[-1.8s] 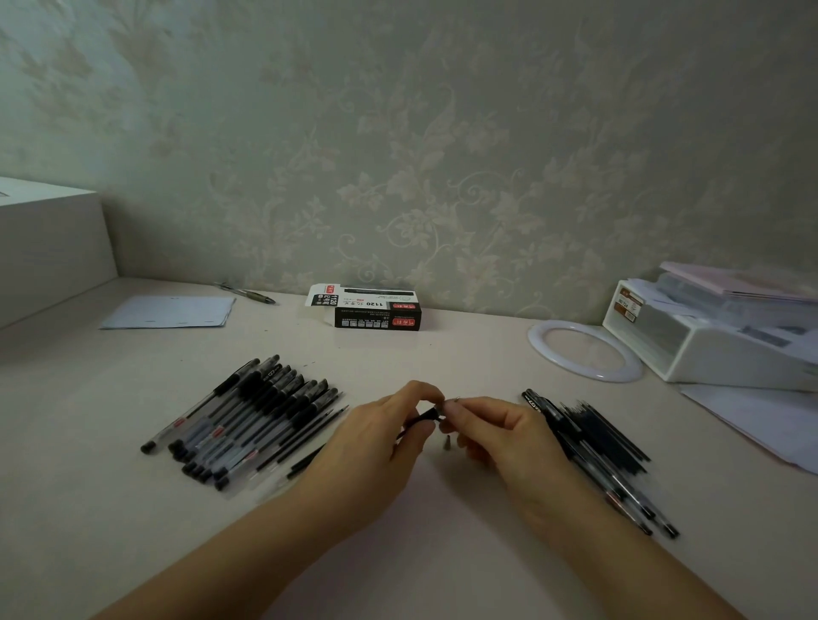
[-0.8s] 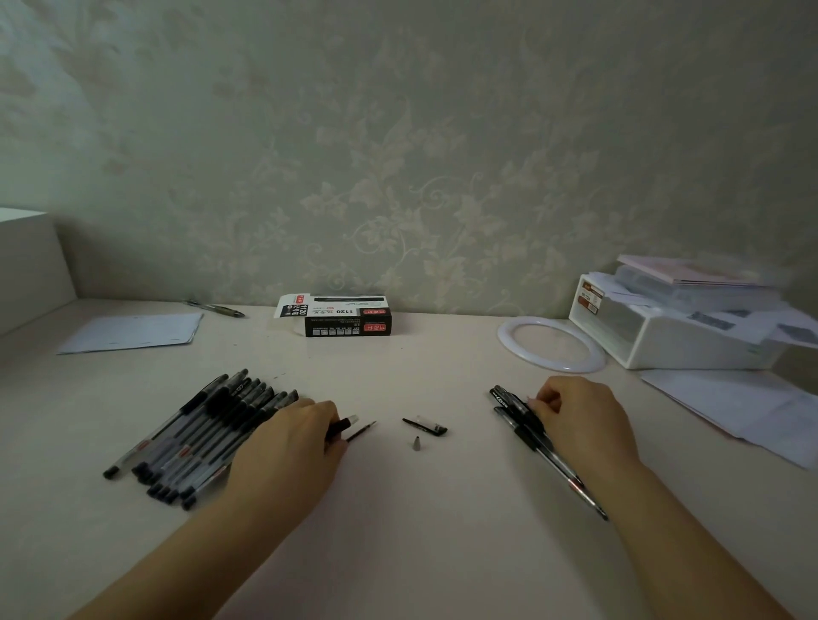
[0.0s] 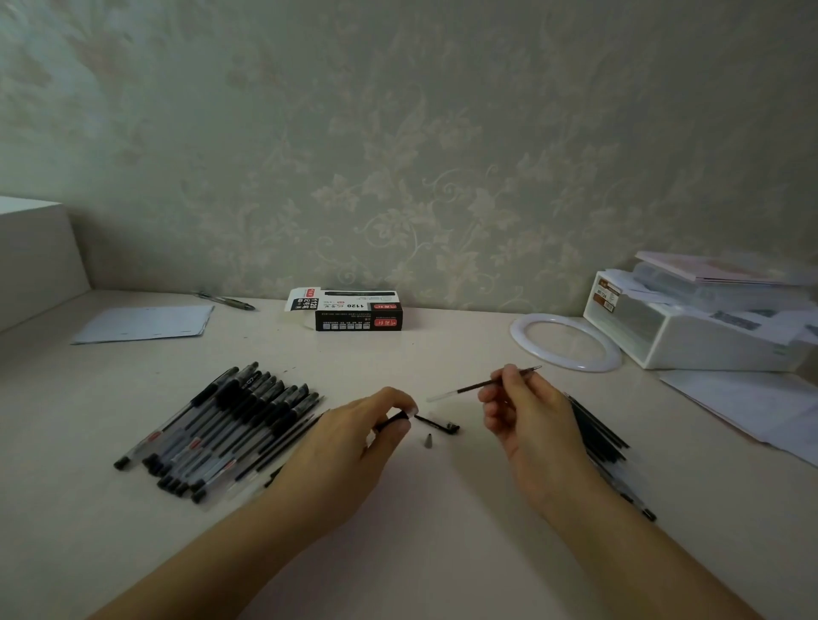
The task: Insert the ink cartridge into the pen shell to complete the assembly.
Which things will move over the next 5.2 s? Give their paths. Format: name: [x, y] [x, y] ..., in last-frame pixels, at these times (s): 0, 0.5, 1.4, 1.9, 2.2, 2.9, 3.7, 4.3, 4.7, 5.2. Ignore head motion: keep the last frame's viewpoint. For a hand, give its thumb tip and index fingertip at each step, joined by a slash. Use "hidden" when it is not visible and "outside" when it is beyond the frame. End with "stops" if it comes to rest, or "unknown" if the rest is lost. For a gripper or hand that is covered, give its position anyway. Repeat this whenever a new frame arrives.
clear pen barrel with black grip: [387, 422] [393, 428] [383, 431] [384, 433] [388, 436] [387, 438] [386, 438] [372, 425] [367, 427] [381, 435]
silver cone pen tip: [428, 441] [428, 441] [420, 430] [415, 424] [419, 430] [424, 436] [422, 431] [413, 414] [405, 418] hidden
thin black ink refill: [483, 384] [456, 394] [415, 418] hidden hidden hidden hidden hidden hidden hidden
left hand: [409, 418]/[422, 411] [417, 424]/[430, 418] [407, 424]/[425, 415] [410, 432]/[407, 433] [410, 429]/[417, 438] [417, 441]/[425, 435] [413, 433]/[423, 433] [396, 420]/[404, 419] [386, 419]/[398, 417] [406, 433]/[409, 431]
right hand: [505, 367]/[487, 381] [468, 375]/[451, 391] [438, 406]/[434, 404] [420, 427]/[416, 419] [421, 428]/[421, 428] [418, 413]/[429, 451] [421, 416]/[428, 442] [437, 403]/[441, 404] [436, 418]/[429, 419] [418, 439]/[411, 432]

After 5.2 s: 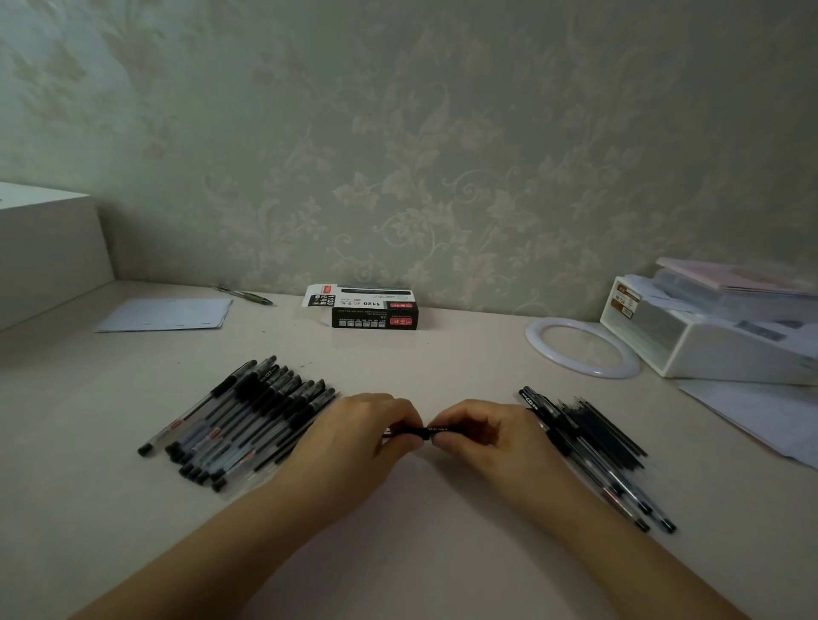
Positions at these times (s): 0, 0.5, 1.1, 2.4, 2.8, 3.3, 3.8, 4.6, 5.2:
clear pen barrel with black grip: [399, 432] [404, 428] [290, 381] hidden hidden hidden hidden hidden hidden
black pen cap with clip: [444, 431] [444, 427] [310, 373] hidden hidden hidden hidden hidden hidden
clear pen barrel with black grip: [607, 492] [607, 492] hidden [417, 432] [406, 431] [394, 410] [392, 420] [403, 426] [403, 430]
black pen cap with clip: hidden hidden hidden [451, 414] [432, 419] [451, 402] [441, 429] hidden hidden
silver cone pen tip: hidden hidden hidden hidden hidden [413, 398] [419, 409] [432, 423] [432, 427]
left hand: [424, 432]/[427, 430] [423, 427]/[427, 426] [290, 371]/[289, 370] [437, 426]/[437, 441] [434, 421]/[402, 445] [435, 412]/[383, 432] [416, 410]/[404, 419] [429, 422]/[423, 431] [431, 428]/[424, 432]
right hand: [435, 438]/[428, 431] [435, 437]/[427, 426] [496, 401]/[497, 397] [443, 418]/[433, 427] [429, 415]/[424, 432] [449, 404]/[450, 404] [454, 426]/[449, 423] [434, 417]/[433, 425] [433, 421]/[427, 433]

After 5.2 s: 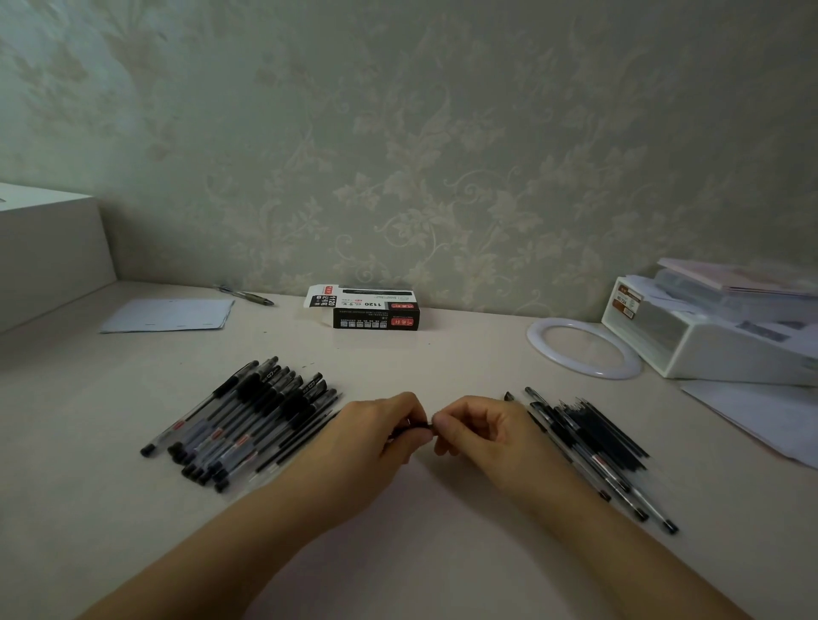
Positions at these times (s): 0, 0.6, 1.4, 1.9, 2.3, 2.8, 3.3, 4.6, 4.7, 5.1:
clear pen barrel with black grip: [404, 431] [405, 428] [406, 432] [399, 424] [398, 425] [410, 419] [375, 405] [393, 394] [394, 395] [399, 404]
silver cone pen tip: [433, 428] [431, 424] [434, 427] [460, 405] [439, 446] stops
thin black ink refill: hidden hidden hidden [431, 416] [428, 409] [439, 410] [564, 391] hidden hidden hidden
left hand: [432, 429]/[426, 433] [431, 424]/[425, 437] [434, 426]/[429, 438] [426, 419]/[418, 433] [418, 419]/[418, 417] [435, 418]/[430, 418] [392, 405]/[386, 405] [422, 393]/[417, 406] [426, 395]/[423, 409] [428, 406]/[428, 409]
right hand: [434, 422]/[428, 434] [432, 425]/[426, 407] [434, 420]/[433, 414] [456, 408]/[455, 401] [441, 446]/[428, 440] [441, 409]/[433, 405] [542, 378]/[543, 390] [417, 429]/[412, 415] [408, 437]/[404, 421] [422, 422]/[412, 420]

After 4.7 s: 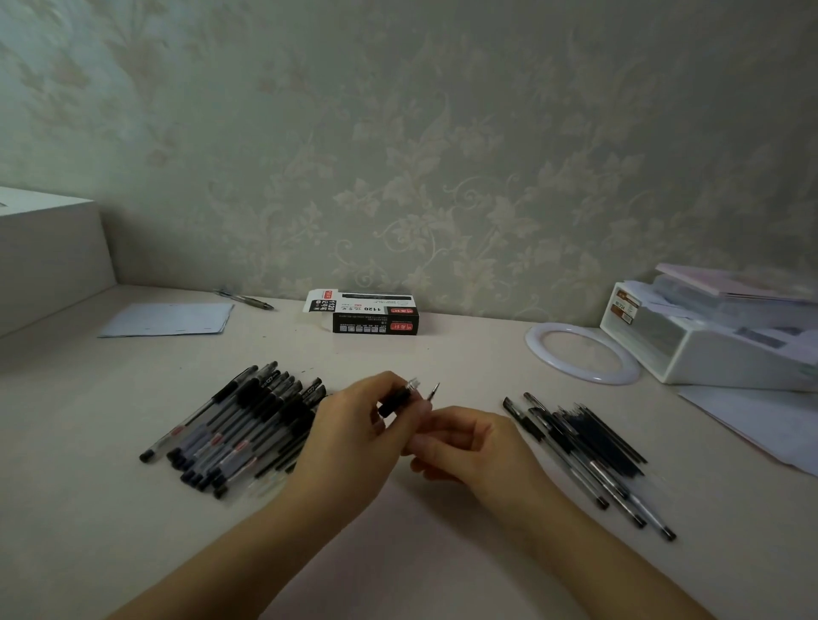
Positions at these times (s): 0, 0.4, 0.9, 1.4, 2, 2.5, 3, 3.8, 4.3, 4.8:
clear pen barrel with black grip: [394, 401] [398, 411] [400, 417] [397, 420] [398, 426] [389, 426] [397, 439] [409, 435] stops
silver cone pen tip: [443, 453] [443, 453] [443, 453] [443, 453] [443, 453] [437, 443] [431, 434] [437, 432] [433, 435] [439, 427]
thin black ink refill: [431, 395] [431, 402] [460, 406] [481, 391] [442, 407] [426, 410] hidden hidden hidden hidden
left hand: [426, 402]/[423, 416] [427, 412]/[427, 416] [441, 426]/[425, 408] [424, 414]/[431, 412] [428, 420]/[433, 420] [420, 414]/[427, 417] [432, 431]/[439, 433] [427, 433]/[439, 429] [426, 438]/[439, 433] [433, 431]/[440, 429]
right hand: [408, 444]/[403, 428] [422, 429]/[411, 426] [467, 388]/[452, 405] [518, 373]/[498, 383] [452, 397]/[440, 406] [442, 435]/[442, 438] [435, 433]/[431, 425] [439, 411]/[442, 447] [431, 429]/[432, 439] [441, 414]/[449, 446]

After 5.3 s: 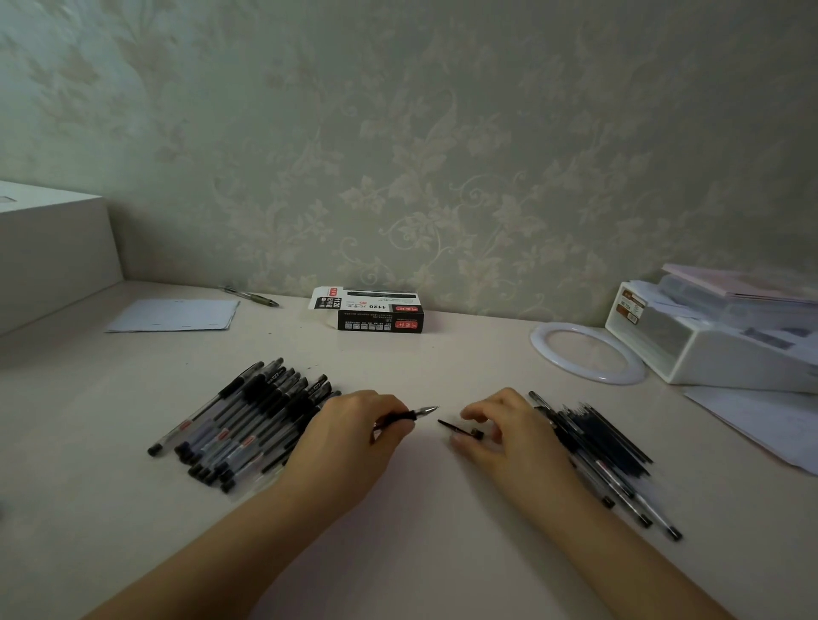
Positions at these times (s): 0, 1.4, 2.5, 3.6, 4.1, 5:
clear pen barrel with black grip: [391, 419] [405, 432] hidden hidden hidden hidden
black pen cap with clip: [463, 430] [442, 431] hidden hidden hidden hidden
clear pen barrel with black grip: [580, 473] [580, 473] [543, 421] [416, 429] [415, 426] [400, 426]
black pen cap with clip: hidden hidden [518, 404] [460, 415] [445, 416] [448, 435]
left hand: [411, 413]/[416, 413] [431, 427]/[438, 432] [354, 372]/[361, 363] [444, 428]/[442, 426] [440, 420]/[412, 438] [417, 422]/[410, 419]
right hand: [452, 433]/[455, 420] [433, 436]/[429, 426] [517, 404]/[532, 402] [437, 417]/[433, 424] [434, 406]/[437, 431] [447, 416]/[448, 422]

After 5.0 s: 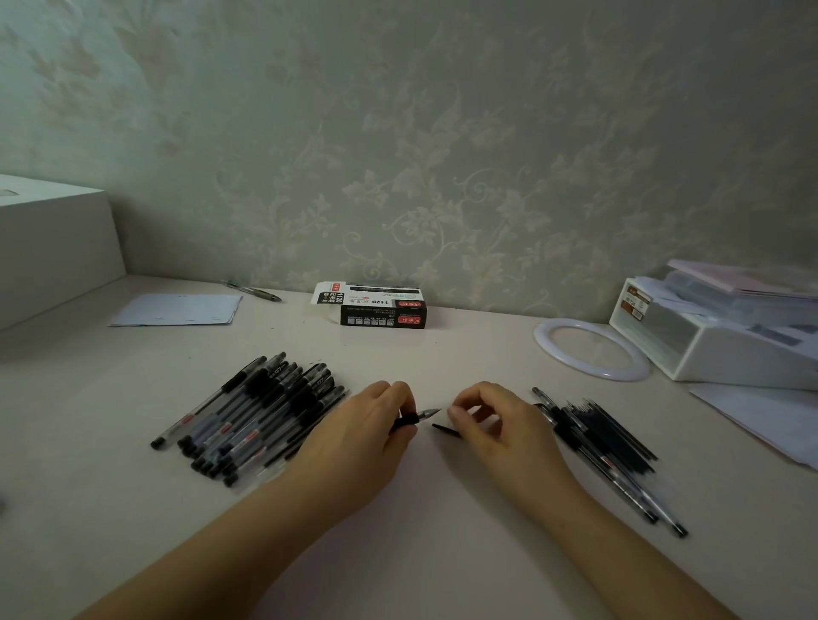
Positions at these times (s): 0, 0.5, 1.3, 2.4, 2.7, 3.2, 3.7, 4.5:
clear pen barrel with black grip: [404, 421] [419, 417] [414, 419] [409, 407] [416, 409] [407, 404] [355, 392] [422, 399]
silver cone pen tip: [429, 413] [437, 418] [439, 419] [453, 444] [453, 444] [453, 444] [453, 444] hidden
thin black ink refill: hidden hidden hidden [439, 399] [443, 402] [563, 397] hidden hidden
thin black ink refill: hidden hidden hidden hidden hidden hidden [357, 416] [445, 405]
left hand: [420, 417]/[413, 415] [430, 412]/[433, 422] [432, 414]/[438, 419] [424, 403]/[427, 407] [440, 411]/[436, 411] [418, 405]/[416, 408] [370, 406]/[352, 403] [430, 401]/[424, 405]
right hand: [450, 411]/[452, 418] [440, 421]/[436, 411] [443, 421]/[439, 412] [445, 411]/[447, 404] [443, 402]/[436, 399] [568, 353]/[560, 361] [559, 398]/[560, 404] [435, 408]/[418, 413]

